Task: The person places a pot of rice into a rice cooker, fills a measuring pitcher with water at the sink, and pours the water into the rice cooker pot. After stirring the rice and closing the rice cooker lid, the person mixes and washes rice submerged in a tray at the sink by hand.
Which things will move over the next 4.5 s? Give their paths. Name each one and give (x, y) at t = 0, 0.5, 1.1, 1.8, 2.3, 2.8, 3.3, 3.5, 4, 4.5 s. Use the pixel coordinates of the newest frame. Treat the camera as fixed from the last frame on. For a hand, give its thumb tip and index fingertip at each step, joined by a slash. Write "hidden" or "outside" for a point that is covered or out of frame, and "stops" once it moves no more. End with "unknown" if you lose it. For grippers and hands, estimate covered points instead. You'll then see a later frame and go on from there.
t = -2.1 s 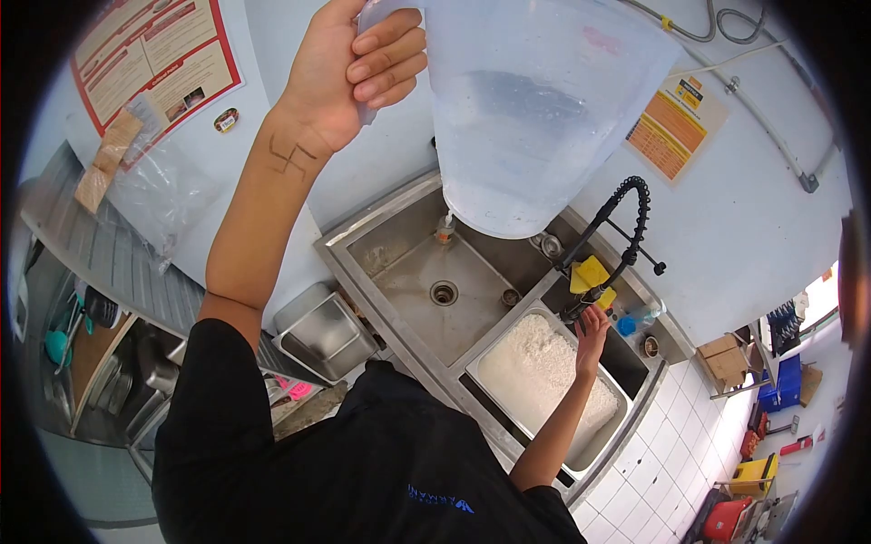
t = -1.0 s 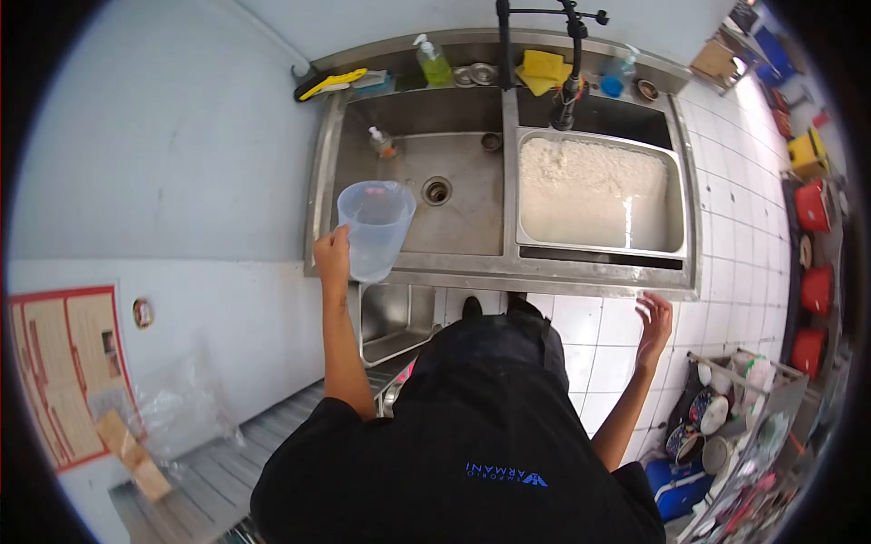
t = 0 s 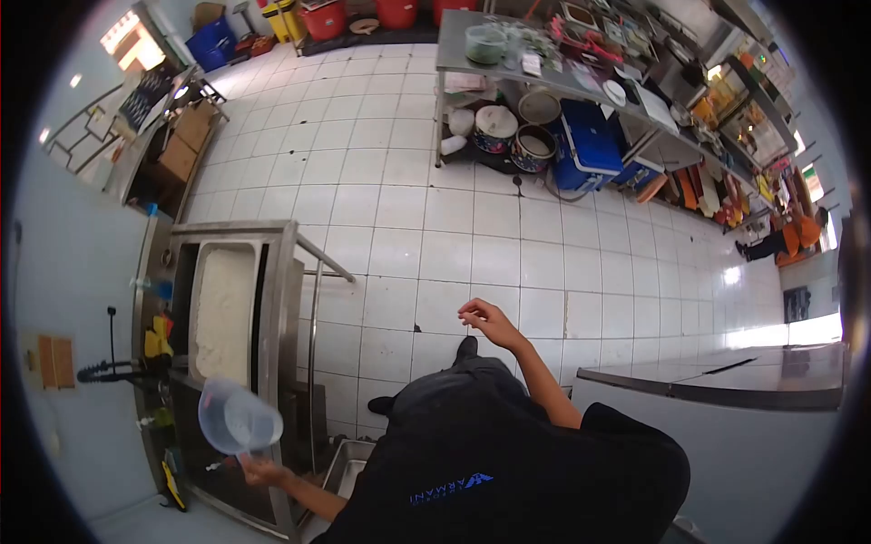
clear plastic measuring pitcher: (238, 418) (455, 203) (537, 144) (530, 141) (523, 138) (523, 137) (527, 136) (530, 136) (536, 134) (537, 131)
left hand: (240, 457)/(243, 449) (429, 223)/(430, 243) (524, 143)/(517, 149) (520, 136)/(513, 138) (515, 133)/(509, 134) (515, 131)/(508, 131) (521, 131)/(513, 132) (523, 131)/(516, 132) (532, 129)/(524, 131) (536, 124)/(528, 127)
right hand: (465, 316)/(463, 314) (528, 239)/(526, 240) (582, 214)/(578, 217) (580, 190)/(578, 192) (573, 182)/(571, 184) stops

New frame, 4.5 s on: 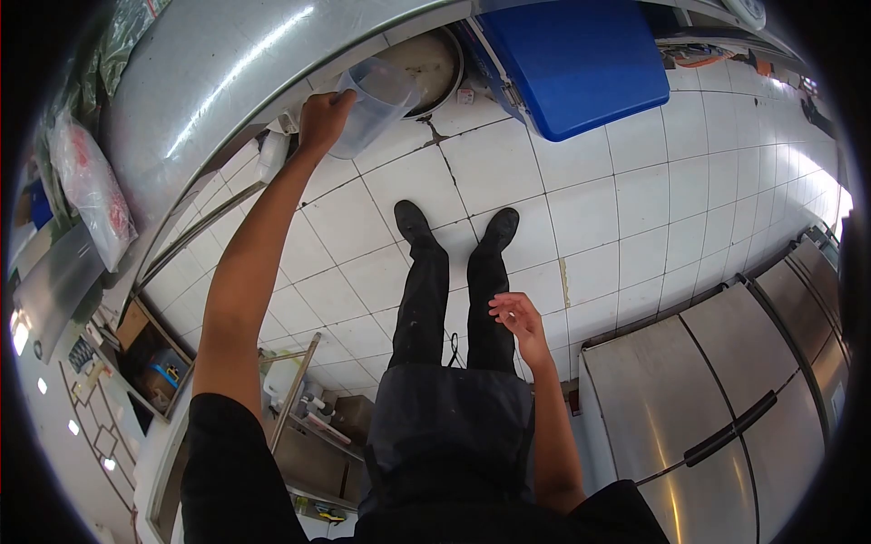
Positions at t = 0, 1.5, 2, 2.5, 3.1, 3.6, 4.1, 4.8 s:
clear plastic measuring pitcher: (370, 105) (344, 126) (338, 116) (356, 109) (357, 195) (304, 187) (327, 165) (283, 233)
white hinged rice cooker lid: (330, 38) (330, 38) (330, 38) (330, 38) (330, 38) (330, 38) (330, 38) (378, 111)
dark inner pot of rice: (425, 71) (425, 71) (425, 71) (425, 71) (425, 71) (400, 73) hidden hidden
left hand: (352, 93)/(341, 112) (335, 116)/(320, 134) (318, 93)/(313, 113) (312, 123)/(321, 140) (365, 234)/(368, 236) (313, 221)/(334, 230) (325, 204)/(344, 218) (299, 258)/(314, 260)
right hand: (502, 314)/(499, 298) (502, 312)/(500, 295) (502, 309)/(500, 293) (499, 302)/(495, 286) (454, 171)/(445, 159) (392, 126)/(397, 121) (392, 111)/(381, 95) (417, 123)/(410, 112)

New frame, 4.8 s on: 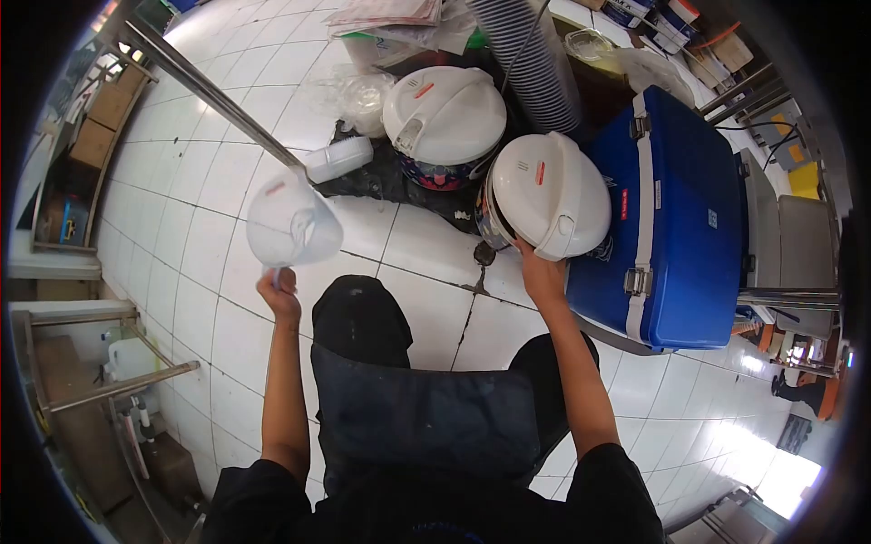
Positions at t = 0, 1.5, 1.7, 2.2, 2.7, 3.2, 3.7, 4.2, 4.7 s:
clear plastic measuring pitcher: (293, 222) (335, 266) stops
white hinged rice cooker lid: (550, 194) (577, 129) (584, 126) (587, 126) (585, 129) (580, 144) (582, 143) (580, 145) (585, 139)
left hand: (273, 269)/(284, 290) (538, 127)/(547, 103) (541, 121)/(549, 103) (540, 118)/(548, 98) (541, 124)/(547, 100) (545, 154)/(545, 112) (545, 152)/(544, 113) (544, 150)/(543, 112) (548, 141)/(543, 108)
right hand: (521, 251)/(521, 235) (523, 242)/(527, 241) (508, 225)/(509, 228) (522, 240)/(523, 241) (527, 240)/(527, 241) (517, 235)/(524, 233) (533, 189)/(527, 183) (536, 225)/(537, 222) (516, 233)/(514, 226)

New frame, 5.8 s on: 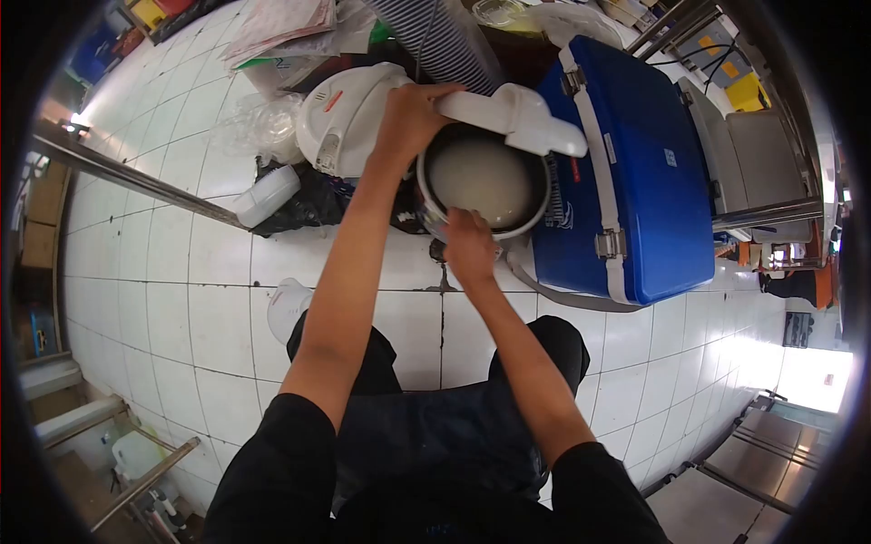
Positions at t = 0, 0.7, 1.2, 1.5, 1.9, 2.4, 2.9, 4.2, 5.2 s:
dark inner pot of rice: (483, 180) (489, 167) (491, 160) (491, 161) (490, 164) stops
left hand: (464, 119)/(462, 90) (460, 105)/(463, 77) (453, 109)/(457, 83) (458, 105)/(464, 81) (458, 107)/(463, 81) (456, 103)/(464, 81) (449, 102)/(459, 83) stops
right hand: (450, 227)/(457, 220) (456, 213)/(461, 206) (487, 214)/(488, 201) (483, 215)/(483, 200) (454, 209)/(471, 196) (438, 201)/(457, 205) (473, 192)/(469, 197) (487, 196)/(487, 197) (467, 203)/(474, 207)

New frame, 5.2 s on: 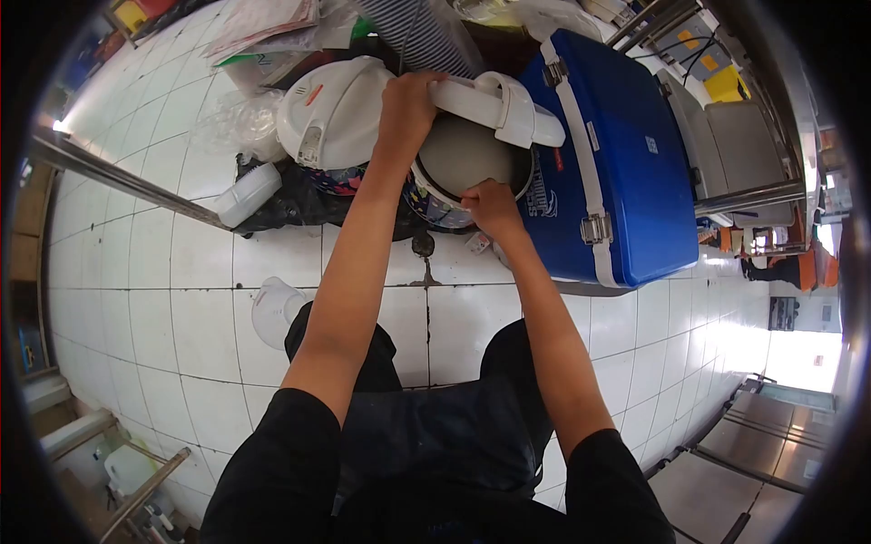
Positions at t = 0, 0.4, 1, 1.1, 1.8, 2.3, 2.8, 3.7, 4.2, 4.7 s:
white hinged rice cooker lid: (493, 109) (493, 108) (469, 150) stops
left hand: (431, 91)/(443, 74) (429, 92)/(445, 72) (419, 144)/(441, 103) (404, 128)/(423, 94) (454, 154)/(456, 139) (453, 158)/(457, 147) (460, 160)/(461, 147) (458, 145)/(467, 136) (344, 186)/(358, 169) (274, 342)/(260, 341)
right hand: (451, 193)/(458, 198) (454, 189)/(458, 192) (517, 196)/(506, 185) (519, 133)/(505, 124) (497, 220)/(505, 206) (499, 207)/(511, 187) (501, 205)/(509, 188) (495, 204)/(510, 190) (470, 247)/(475, 232) (421, 280)/(411, 277)

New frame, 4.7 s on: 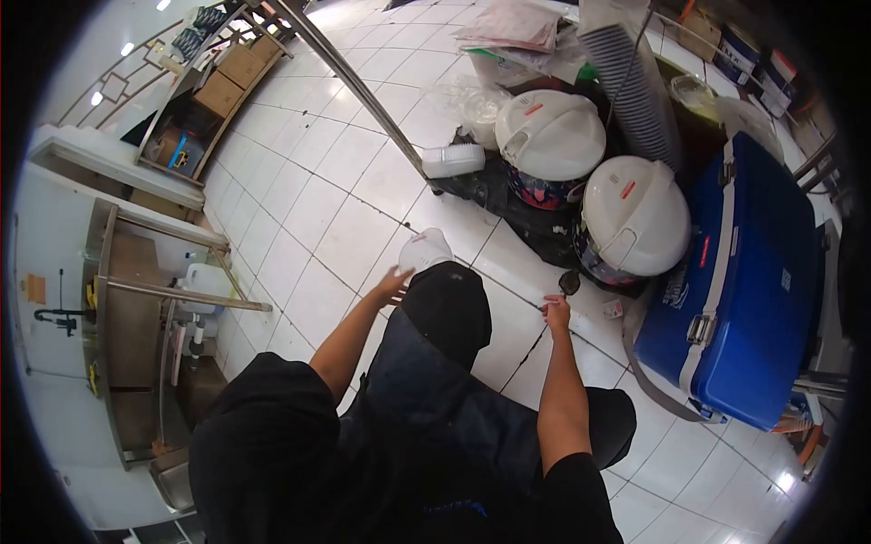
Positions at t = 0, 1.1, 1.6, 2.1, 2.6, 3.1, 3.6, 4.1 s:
clear plastic measuring pitcher: (426, 253) (154, 417) (86, 406) (79, 376) (93, 354) (98, 355) (119, 403) (161, 511)
left hand: (410, 270)/(399, 265) (88, 425)/(98, 429) unknown
right hand: (551, 304)/(545, 297) outside/(505, 532) (265, 432)/(277, 422) (190, 242)/(195, 247) (131, 239)/(136, 240) (155, 250)/(164, 256) (53, 345)/(65, 343) (104, 507)/(106, 496)

